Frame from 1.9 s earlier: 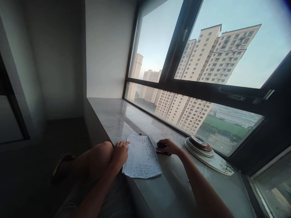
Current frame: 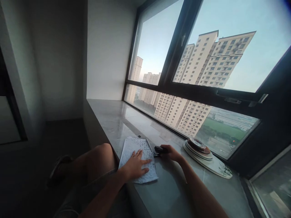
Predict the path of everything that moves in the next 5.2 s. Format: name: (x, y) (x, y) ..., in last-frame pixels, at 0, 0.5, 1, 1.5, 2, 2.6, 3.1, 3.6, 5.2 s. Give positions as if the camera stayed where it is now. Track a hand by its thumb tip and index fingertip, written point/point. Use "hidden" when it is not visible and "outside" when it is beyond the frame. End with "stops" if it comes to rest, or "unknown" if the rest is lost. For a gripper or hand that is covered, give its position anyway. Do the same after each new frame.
black stapler: (161, 151) (142, 147) (142, 148) (138, 145) (141, 144) (141, 147) (143, 150) (143, 150) (141, 147)
small strip of staples: (139, 136) (139, 136) (139, 136) (139, 136) (139, 136) (139, 136) (140, 137) hidden (152, 137)
left hand: (148, 170)/(151, 160) (131, 144)/(134, 145) (128, 146)/(131, 144) (124, 142)/(126, 141) (122, 142)/(121, 140) (140, 143)/(139, 142) (138, 136)/(140, 135) (141, 137)/(142, 135) (135, 139)/(136, 140)
right hand: (161, 155)/(161, 152) (142, 151)/(145, 149) (150, 147)/(145, 146) (143, 148)/(137, 144) (143, 147)/(142, 145) (140, 144)/(138, 145) (154, 142)/(151, 142) (154, 140)/(151, 139) (141, 152)/(141, 149)

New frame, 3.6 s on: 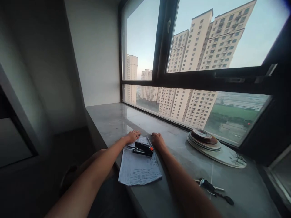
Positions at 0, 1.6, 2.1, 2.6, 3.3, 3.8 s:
left hand: (140, 137)/(141, 134) (129, 141)/(132, 142) (128, 141)/(131, 141) (130, 148)/(132, 145) (130, 149)/(131, 147) (126, 143)/(127, 142)
right hand: (154, 138)/(151, 137) (139, 154)/(139, 150) stops

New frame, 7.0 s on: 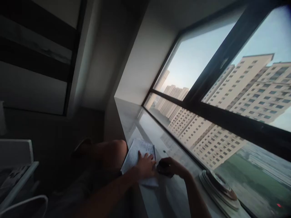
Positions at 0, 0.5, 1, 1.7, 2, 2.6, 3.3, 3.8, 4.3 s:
handwritten paper sheets: (140, 161) (140, 163) (142, 170) (142, 166) (144, 165) (145, 168) stops
black stapler: (164, 168) (163, 167) (155, 166) (159, 161) (163, 158) (152, 153) (156, 159) (162, 164) (157, 155)
small strip of staples: hidden hidden hidden hidden hidden hidden hidden (164, 148) (152, 138)
left hand: (156, 172)/(155, 165) (158, 176)/(155, 158) (154, 176)/(152, 153) (151, 171)/(149, 158) (153, 169)/(152, 163) (144, 153)/(146, 153) (141, 148)/(144, 149) (163, 148)/(167, 150) (153, 140)/(154, 142)
right hand: (159, 170)/(159, 167) (157, 155)/(160, 166) (156, 155)/(155, 158) (158, 156)/(159, 163) (162, 156)/(162, 159) (151, 151)/(153, 152) (156, 163)/(157, 164) (166, 157)/(168, 166) (162, 151)/(164, 160)

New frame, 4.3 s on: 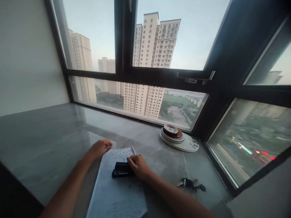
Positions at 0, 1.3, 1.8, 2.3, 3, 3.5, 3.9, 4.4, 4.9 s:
black stapler: (123, 170) (118, 180) (118, 180) (116, 173) (121, 167) (117, 179) (116, 177) (117, 175) (118, 174)
small strip of staples: (108, 146) (101, 149) (101, 149) (101, 149) (101, 149) (101, 149) (100, 150) (99, 150) (96, 159)
left hand: (111, 147)/(113, 148) (103, 167)/(107, 164) unknown
right hand: (127, 158)/(133, 167) (124, 163)/(122, 169) (124, 162)/(123, 169) (122, 176)/(116, 168) (121, 173)/(120, 164) (120, 183)/(116, 175) (119, 183)/(116, 173) (119, 181)/(116, 172) (120, 180)/(117, 171)

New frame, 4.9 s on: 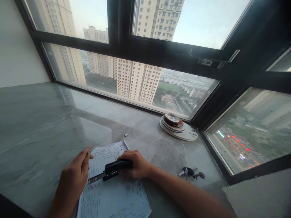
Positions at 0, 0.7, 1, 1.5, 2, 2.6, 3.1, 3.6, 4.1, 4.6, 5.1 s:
handwritten paper sheets: (113, 185) (113, 185) (113, 185) (113, 185) (113, 185) (113, 185) (113, 185) (113, 185) (113, 185) (117, 199) (109, 207)
black stapler: (118, 168) (118, 169) (117, 169) (116, 170) (118, 170) (117, 170) (116, 172) (118, 177) (108, 187) (133, 146) (131, 151)
small strip of staples: (90, 152) (96, 159) (92, 160) hidden hidden hidden hidden hidden hidden hidden hidden
left hand: (90, 157)/(92, 148) (96, 164)/(99, 155) (98, 164)/(103, 155) (103, 171)/(106, 168) (102, 178)/(107, 172) (101, 182)/(107, 175) (97, 184)/(103, 177) (95, 198)/(100, 183) (91, 171)/(93, 165) (116, 148)/(116, 143) (113, 148)/(116, 150)
right hand: (120, 175)/(116, 165) (120, 175)/(116, 164) (120, 175)/(116, 165) (120, 175)/(117, 165) (122, 175)/(116, 167) (120, 177)/(116, 168) (121, 176)/(116, 169) (119, 183)/(116, 176) (113, 193)/(109, 183) (136, 148)/(135, 139) (135, 154)/(128, 147)

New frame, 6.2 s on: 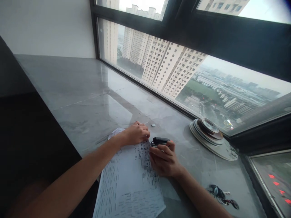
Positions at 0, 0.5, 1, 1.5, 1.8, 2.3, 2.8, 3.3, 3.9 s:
handwritten paper sheets: (130, 176) (132, 175) (138, 173) (143, 175) (145, 175) (144, 176) (148, 179) (148, 179) (147, 176)
black stapler: (160, 143) (160, 143) (157, 142) (155, 144) (153, 144) (152, 144) (154, 143) (158, 142) (162, 139)
left hand: (147, 138)/(148, 140) (149, 144)/(150, 142) (152, 153)/(156, 140) (155, 157)/(158, 139) (155, 154)/(158, 137) (153, 152)/(158, 139) (151, 128)/(156, 127) (132, 117)/(133, 114) (143, 142)/(145, 133)
right hand: (153, 158)/(151, 159) (157, 150)/(157, 153) (162, 138)/(156, 136) (160, 140)/(154, 137) (157, 142)/(152, 139) (155, 143)/(150, 140) (155, 142)/(150, 140) (157, 144)/(152, 137) (160, 139)/(161, 132)

